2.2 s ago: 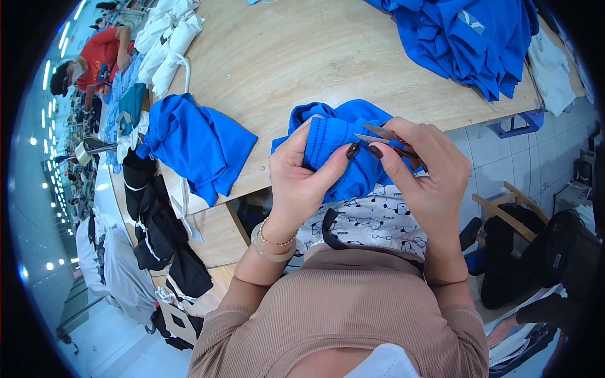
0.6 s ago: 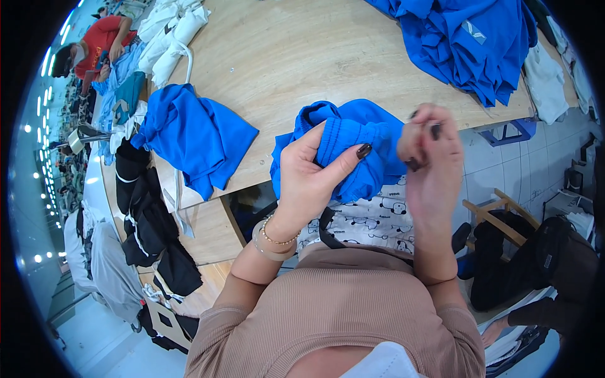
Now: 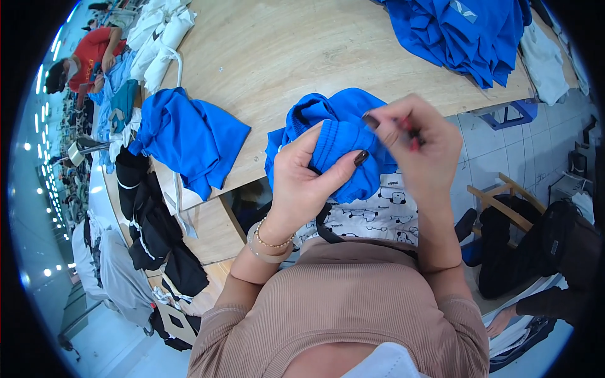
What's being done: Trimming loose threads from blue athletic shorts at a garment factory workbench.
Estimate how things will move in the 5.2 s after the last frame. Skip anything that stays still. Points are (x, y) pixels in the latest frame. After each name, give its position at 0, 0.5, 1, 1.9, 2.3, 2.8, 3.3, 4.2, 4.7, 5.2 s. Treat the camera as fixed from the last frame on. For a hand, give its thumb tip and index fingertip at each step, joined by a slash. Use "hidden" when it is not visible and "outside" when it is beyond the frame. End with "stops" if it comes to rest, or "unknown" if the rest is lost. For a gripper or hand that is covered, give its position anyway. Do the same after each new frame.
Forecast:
blue athletic shorts: (336, 140) (338, 136) (339, 135) (344, 161) (357, 172) (355, 167) (406, 155) (543, 301) (547, 307) (547, 307)
red-handled thread snips: (409, 131) (395, 138) (394, 133) (365, 114) (373, 113) (380, 110) (459, 83) (464, 113) (465, 124) (374, 52)
left hand: (357, 156)/(355, 142) (351, 143)/(348, 125) (352, 141)/(349, 127) (321, 120)/(326, 107) (321, 111)/(328, 100) (331, 107)/(335, 94) (370, 104)/(374, 86) (557, 293)/(571, 300) (411, 65)/(419, 50) (326, 47)/(317, 29)
right hand: (377, 124)/(380, 114) (384, 145)/(400, 124) (381, 140)/(399, 123) (365, 130)/(384, 117) (364, 126)/(383, 116) (371, 111)/(384, 109) (453, 92)/(455, 92) (439, 164)/(436, 164) (461, 125)/(460, 125) (375, 61)/(383, 55)

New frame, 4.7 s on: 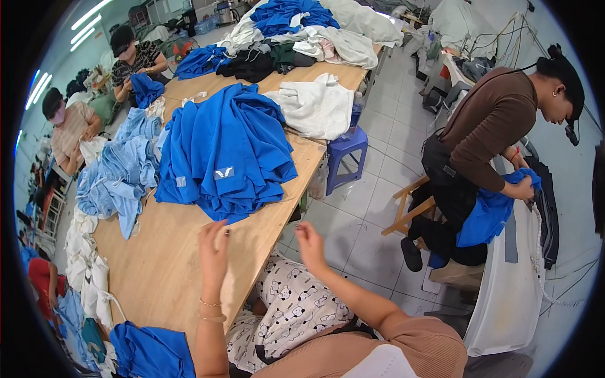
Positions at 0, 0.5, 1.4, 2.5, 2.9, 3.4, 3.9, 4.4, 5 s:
red-handled thread snips: (299, 227) (215, 238) stops
left hand: (227, 237)/(225, 223) (192, 253)/(180, 243) (191, 256)/(180, 244) unknown
right hand: (296, 230)/(297, 231) (220, 244)/(221, 235) stops

